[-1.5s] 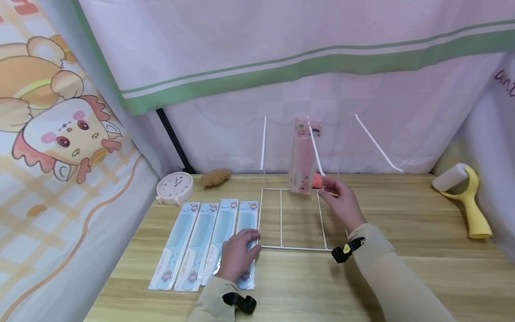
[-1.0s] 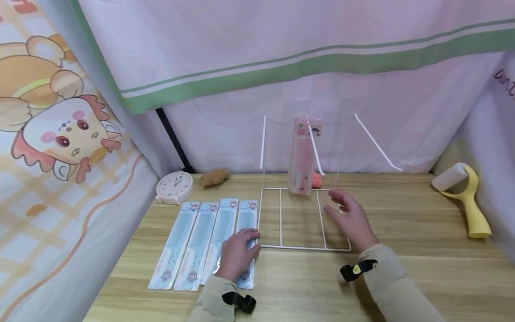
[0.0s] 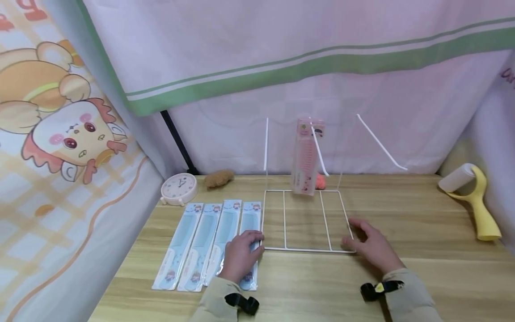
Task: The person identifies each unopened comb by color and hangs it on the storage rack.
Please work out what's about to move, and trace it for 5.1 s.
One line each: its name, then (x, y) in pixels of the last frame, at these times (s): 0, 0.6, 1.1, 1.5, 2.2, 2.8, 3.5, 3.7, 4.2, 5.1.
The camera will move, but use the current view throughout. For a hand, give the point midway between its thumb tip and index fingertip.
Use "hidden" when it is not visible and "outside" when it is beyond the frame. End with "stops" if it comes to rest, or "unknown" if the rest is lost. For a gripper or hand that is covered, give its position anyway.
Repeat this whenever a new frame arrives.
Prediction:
light blue comb in clear packaging: (179, 246) (179, 246) (179, 246) (179, 246) (179, 246) (179, 246) (181, 243) (181, 244) (179, 242) (181, 234)
left hand: (260, 241) (261, 241) (261, 241) (258, 240) (227, 231) (191, 233) (174, 241) (174, 241) (174, 241) (176, 234)

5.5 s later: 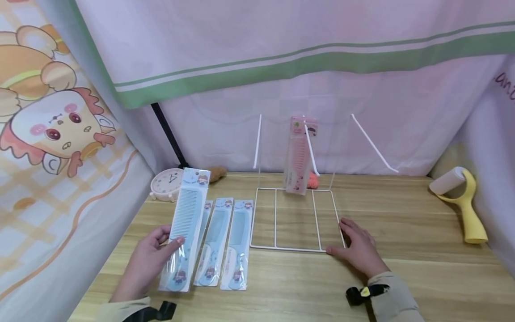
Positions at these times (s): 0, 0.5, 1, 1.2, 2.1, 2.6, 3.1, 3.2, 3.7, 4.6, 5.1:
light blue comb in clear packaging: (186, 229) (203, 227) (216, 225) (219, 225) (238, 220) (245, 220) (250, 214) (250, 212) (252, 205) (257, 197) (258, 188)
left hand: (180, 232) (196, 235) (209, 233) (212, 235) (229, 230) (236, 231) (241, 227) (241, 226) (243, 220) (249, 211) (251, 202)

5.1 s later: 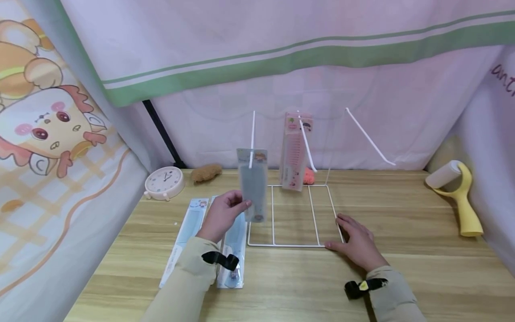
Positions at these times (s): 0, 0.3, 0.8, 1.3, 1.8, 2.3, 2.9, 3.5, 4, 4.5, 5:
light blue comb in clear packaging: (253, 186) (254, 180) (255, 173) (256, 167) (256, 161) (256, 153) (257, 149) stops
left hand: (247, 200) (248, 195) (250, 188) (250, 180) (251, 173) (251, 166) (251, 162) (253, 164) (248, 171) (243, 182) (235, 195)

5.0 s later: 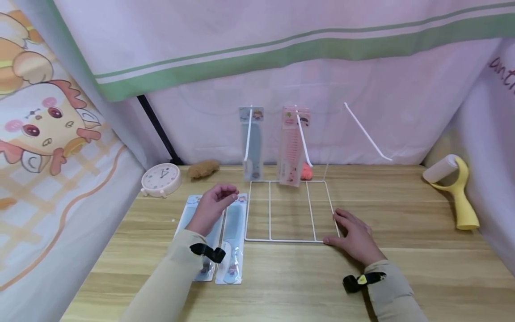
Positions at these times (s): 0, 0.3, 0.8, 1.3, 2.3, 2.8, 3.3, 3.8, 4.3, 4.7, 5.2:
light blue comb in clear packaging: (186, 219) (186, 219) (186, 219) (186, 219) (186, 219) (186, 219) (179, 236) stops
left hand: (233, 191) (224, 200) (207, 214) (198, 221) (182, 232) (175, 231) (182, 232) (181, 231) (179, 232) (177, 234) (178, 243)

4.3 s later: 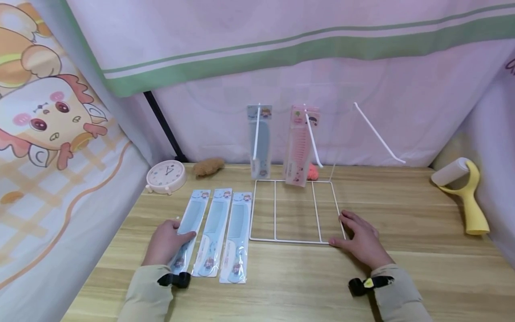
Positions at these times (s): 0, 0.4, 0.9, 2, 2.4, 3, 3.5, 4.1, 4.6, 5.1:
light blue comb in clear packaging: (188, 232) (187, 232) (187, 232) (177, 220) (182, 214) (201, 215) (209, 216) (223, 217) (238, 218) (246, 214)
left hand: (183, 230) (182, 232) (183, 240) (166, 226) (173, 223) (193, 229) (201, 234) (213, 236) (224, 238) (233, 233)

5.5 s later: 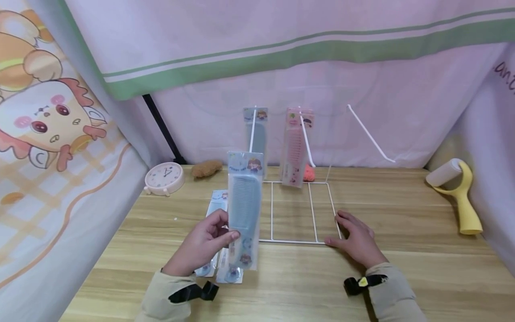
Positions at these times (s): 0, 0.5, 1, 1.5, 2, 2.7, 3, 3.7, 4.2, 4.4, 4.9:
light blue comb in clear packaging: (245, 210) (247, 209) (250, 207) (251, 199) (253, 191) (255, 185) (254, 177) (256, 163) (257, 156) stops
left hand: (234, 227) (236, 225) (241, 223) (240, 216) (243, 200) (242, 188) (242, 179) (243, 162) (244, 155) (244, 153) (242, 149)

